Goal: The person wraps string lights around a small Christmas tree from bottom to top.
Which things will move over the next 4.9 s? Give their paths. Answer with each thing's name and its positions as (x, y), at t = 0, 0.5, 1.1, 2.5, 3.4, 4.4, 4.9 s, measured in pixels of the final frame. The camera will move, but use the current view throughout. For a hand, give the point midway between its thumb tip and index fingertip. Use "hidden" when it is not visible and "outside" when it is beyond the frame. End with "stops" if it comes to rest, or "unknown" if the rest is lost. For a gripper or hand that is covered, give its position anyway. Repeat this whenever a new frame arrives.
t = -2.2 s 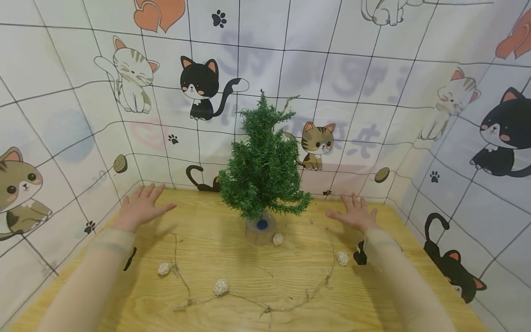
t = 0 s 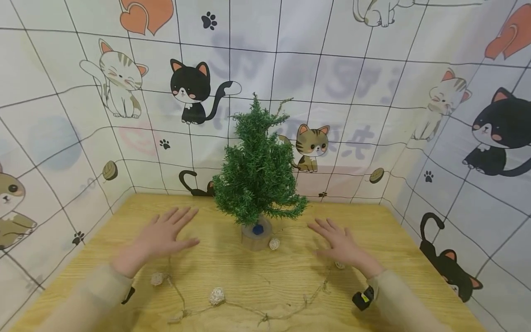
string lights with white wicker balls: (265, 317) (265, 317) (298, 294) (251, 231) (230, 219) (206, 206) (166, 230)
left hand: (201, 225) (258, 299) (292, 293) (215, 221) (133, 196) (110, 186) (88, 189)
right hand: (314, 238) (312, 299) (303, 295) (294, 246) (300, 225) (287, 196) (245, 185)

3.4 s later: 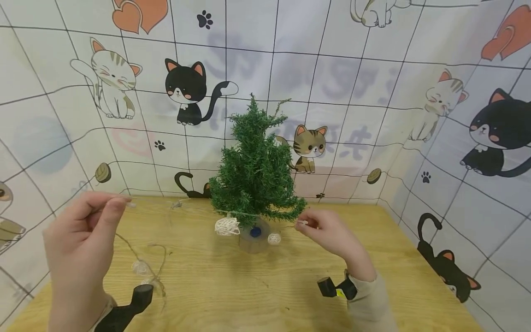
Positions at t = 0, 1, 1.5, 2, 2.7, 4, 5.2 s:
string lights with white wicker balls: (227, 222) (203, 209) (161, 235) (121, 259) (125, 241) (126, 235) (176, 193)
left hand: (126, 200) (102, 190) (78, 194) (63, 196) (39, 199) (22, 200) (57, 167)
right hand: (299, 228) (285, 198) (243, 187) (213, 216) (139, 267) (145, 259) (265, 208)

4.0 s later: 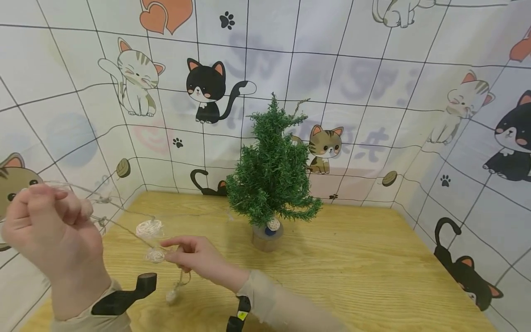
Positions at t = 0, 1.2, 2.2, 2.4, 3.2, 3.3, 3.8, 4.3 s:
string lights with white wicker balls: (149, 228) (201, 188) (260, 92) (259, 85) (297, 106) (301, 117) (328, 144) (347, 151)
left hand: (63, 190) (96, 160) (200, 117) (207, 109) (233, 120) (239, 127) unknown
right hand: (166, 252) (285, 206) (350, 87) (346, 79) (360, 113) (365, 120) (398, 140) (417, 151)

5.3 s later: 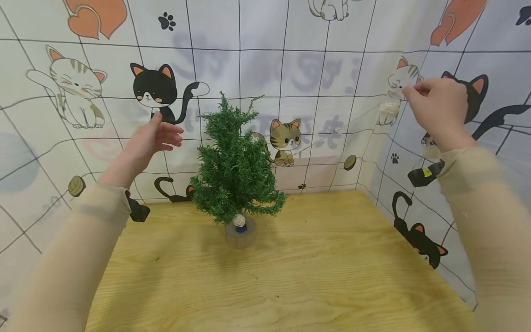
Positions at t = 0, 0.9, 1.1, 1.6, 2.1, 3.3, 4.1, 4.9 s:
string lights with white wicker balls: (340, 127) (312, 171) (278, 220) (259, 245) (233, 231) (243, 204) (230, 200) (219, 191)
left hand: (178, 122) (259, 185) (275, 223) (267, 258) (237, 249) (237, 255) (201, 239) (154, 217)
right hand: (413, 89) (336, 151) (299, 212) (255, 292) (269, 222) (271, 175) (275, 176) (272, 182)

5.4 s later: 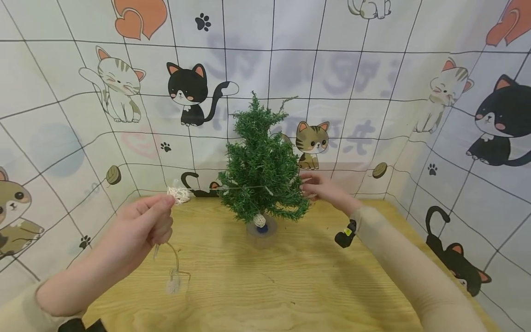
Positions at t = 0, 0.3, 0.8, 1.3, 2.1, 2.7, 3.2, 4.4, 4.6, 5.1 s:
string lights with white wicker balls: (224, 188) (226, 192) (230, 203) (201, 198) (220, 176) (247, 138) (235, 98) (258, 183) stops
left hand: (164, 211) (167, 212) (182, 234) (177, 211) (193, 150) (235, 146) (210, 118) (225, 159) (227, 165) (235, 160)
right hand: (305, 179) (293, 187) (189, 283) (209, 274) (299, 192) (328, 122) (319, 78) (315, 96) (326, 105) (354, 123)

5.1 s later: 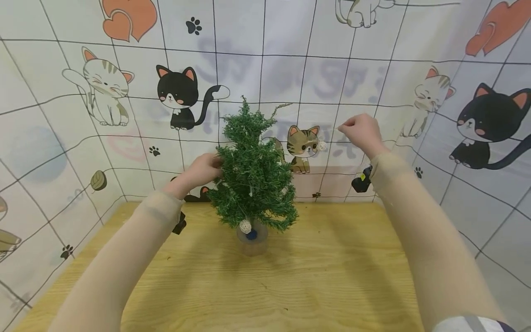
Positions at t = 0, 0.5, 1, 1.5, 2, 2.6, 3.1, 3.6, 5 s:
string lights with white wicker balls: (251, 188) (274, 166) (275, 170) (285, 173) (282, 174) (271, 156) (262, 144) (269, 157) (250, 164)
left hand: (227, 164) (220, 159) (225, 160) (262, 165) (308, 150) (296, 116) (281, 101) (298, 122) (212, 83)
right hand: (344, 127) (366, 136) (370, 147) (355, 155) (312, 148) (290, 134) (277, 141) (299, 153) (289, 127)

